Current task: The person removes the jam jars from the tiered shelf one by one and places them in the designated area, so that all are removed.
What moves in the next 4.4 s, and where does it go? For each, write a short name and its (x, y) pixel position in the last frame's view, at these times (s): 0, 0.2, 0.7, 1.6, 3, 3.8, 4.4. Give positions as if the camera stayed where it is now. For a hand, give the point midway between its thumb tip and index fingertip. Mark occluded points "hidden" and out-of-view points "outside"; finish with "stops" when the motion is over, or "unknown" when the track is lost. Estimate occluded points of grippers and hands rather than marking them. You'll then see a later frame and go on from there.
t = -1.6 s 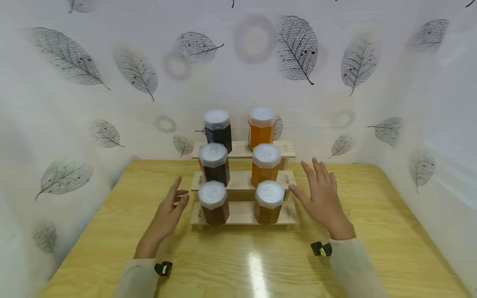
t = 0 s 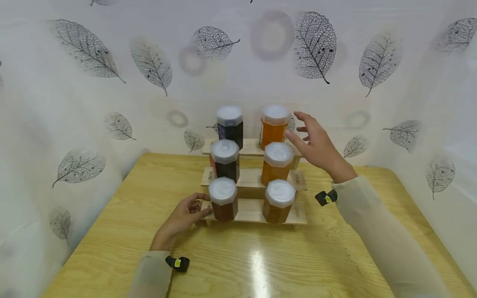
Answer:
orange jam jar with white lid: (274, 127) (274, 127) (274, 126) (286, 125) (341, 143) (356, 171) (358, 180)
right hand: (290, 123) (286, 120) (274, 118) (287, 117) (346, 133) (361, 161) (364, 170)

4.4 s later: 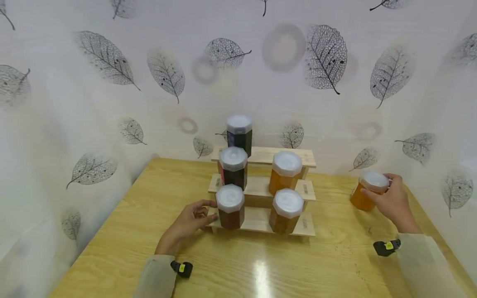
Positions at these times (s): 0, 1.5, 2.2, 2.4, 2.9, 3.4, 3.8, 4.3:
right hand: (375, 181) (382, 162) (335, 142) (320, 136) (290, 127) (267, 119) (251, 121) (240, 122)

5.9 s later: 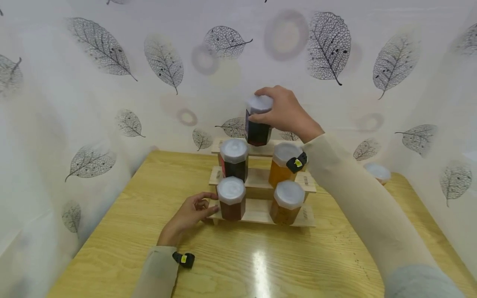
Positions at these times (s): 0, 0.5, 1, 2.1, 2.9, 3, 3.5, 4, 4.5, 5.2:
dark jam jar with purple label: (259, 121) (283, 116) (307, 120) (342, 146) (331, 172) (332, 175) (330, 177) (329, 174) stops
right hand: (252, 105) (277, 100) (305, 102) (343, 130) (331, 160) (331, 162) (330, 165) (330, 165) (331, 162) (321, 154)

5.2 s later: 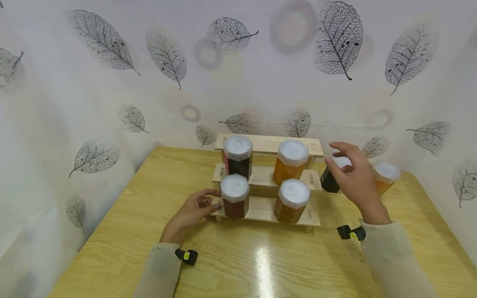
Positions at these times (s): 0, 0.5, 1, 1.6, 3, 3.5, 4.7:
amber jam jar with white lid: (291, 162) (291, 162) (290, 162) (300, 160) (362, 178) (375, 196) (381, 201)
right hand: (328, 152) (302, 154) (286, 155) (296, 151) (361, 168) (376, 186) (386, 191)

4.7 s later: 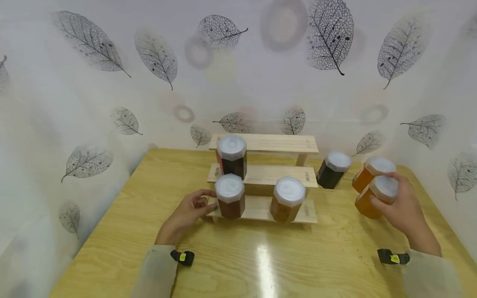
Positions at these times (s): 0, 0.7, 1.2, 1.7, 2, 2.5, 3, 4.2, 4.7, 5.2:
dark jam jar with red label: (232, 157) (232, 157) (232, 157) (232, 157) (232, 157) (232, 157) (232, 158) (246, 151) (268, 153) (296, 154)
right hand: (381, 186) (379, 182) (346, 165) (288, 151) (268, 149) (240, 148) (227, 147) (239, 138) (262, 139) (292, 141)

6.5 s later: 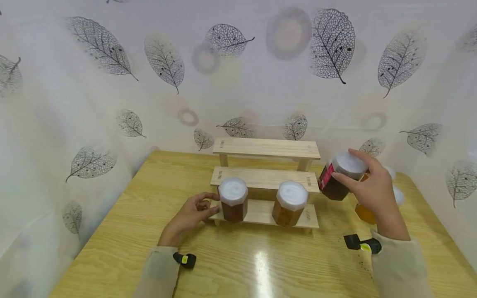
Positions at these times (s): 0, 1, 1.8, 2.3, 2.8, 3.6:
dark jam jar with red label: (342, 175) (338, 193) stops
right hand: (344, 161) (338, 180) (336, 183) (336, 185) (335, 185) (344, 176)

